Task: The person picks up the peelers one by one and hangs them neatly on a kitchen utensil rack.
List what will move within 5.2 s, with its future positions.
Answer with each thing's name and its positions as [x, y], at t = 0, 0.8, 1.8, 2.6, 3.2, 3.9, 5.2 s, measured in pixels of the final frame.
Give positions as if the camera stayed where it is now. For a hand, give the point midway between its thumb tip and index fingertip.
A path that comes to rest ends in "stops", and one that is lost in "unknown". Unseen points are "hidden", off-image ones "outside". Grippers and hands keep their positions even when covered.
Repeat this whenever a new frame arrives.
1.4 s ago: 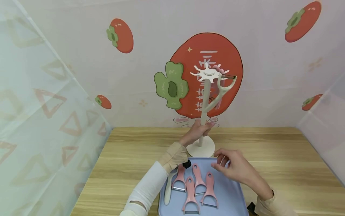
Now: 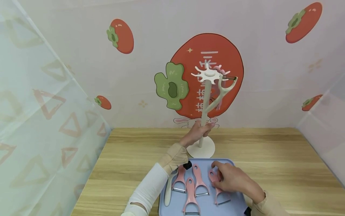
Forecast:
pink peeler: [218, 187] [223, 186] [222, 148] [217, 111] [216, 100] [211, 97] [209, 96]
left hand: [208, 130] [208, 129] [208, 129] [209, 126] [212, 118] [212, 124] [208, 129]
right hand: [210, 178] [218, 186] [218, 148] [216, 114] [215, 102] [211, 98] [214, 105]

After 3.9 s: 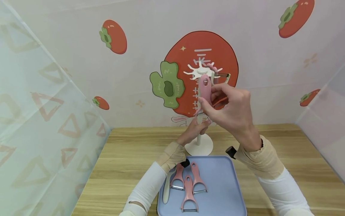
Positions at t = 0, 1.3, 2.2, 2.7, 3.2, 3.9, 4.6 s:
left hand: [209, 122] [205, 127] [200, 125] [192, 132] [184, 140] [170, 156] [165, 172]
right hand: [203, 96] [207, 103] [207, 120] [198, 119] [191, 120] stops

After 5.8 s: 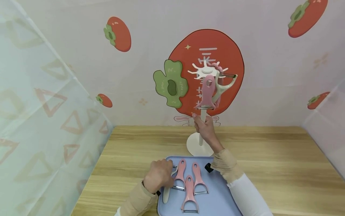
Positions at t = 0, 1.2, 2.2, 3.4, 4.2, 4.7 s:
white peeler: [168, 184] [170, 165] [180, 153] [182, 104] [192, 97] [193, 98]
left hand: [167, 178] [170, 161] [180, 152] [179, 103] [189, 95] [190, 95]

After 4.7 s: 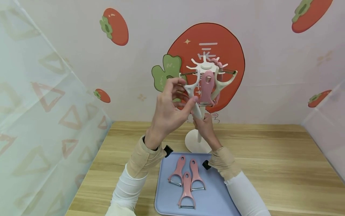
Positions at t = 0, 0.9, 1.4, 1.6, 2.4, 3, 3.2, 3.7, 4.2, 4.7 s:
left hand: [189, 92] [184, 95] [179, 112] [176, 118] [179, 137] [178, 155] [179, 160] [176, 169] [177, 171] [177, 172]

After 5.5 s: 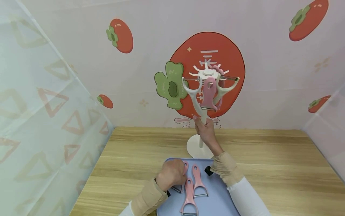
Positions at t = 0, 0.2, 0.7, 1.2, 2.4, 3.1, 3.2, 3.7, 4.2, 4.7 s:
pink peeler: [181, 177] [178, 176] [177, 167] [175, 153] [175, 115] [179, 100] [180, 99] [181, 95] [183, 90] [186, 87]
left hand: [179, 177] [177, 174] [177, 168] [181, 150] [174, 114] [178, 98] [179, 97] [180, 93] [182, 88] [184, 87]

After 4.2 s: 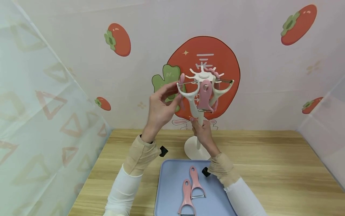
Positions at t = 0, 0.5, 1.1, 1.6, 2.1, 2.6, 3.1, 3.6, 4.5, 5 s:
pink peeler: [180, 92] [183, 90] [186, 90] [189, 88] stops
left hand: [179, 90] [181, 89] [184, 91] [183, 99] [187, 126] [188, 149] [185, 167] [180, 185] stops

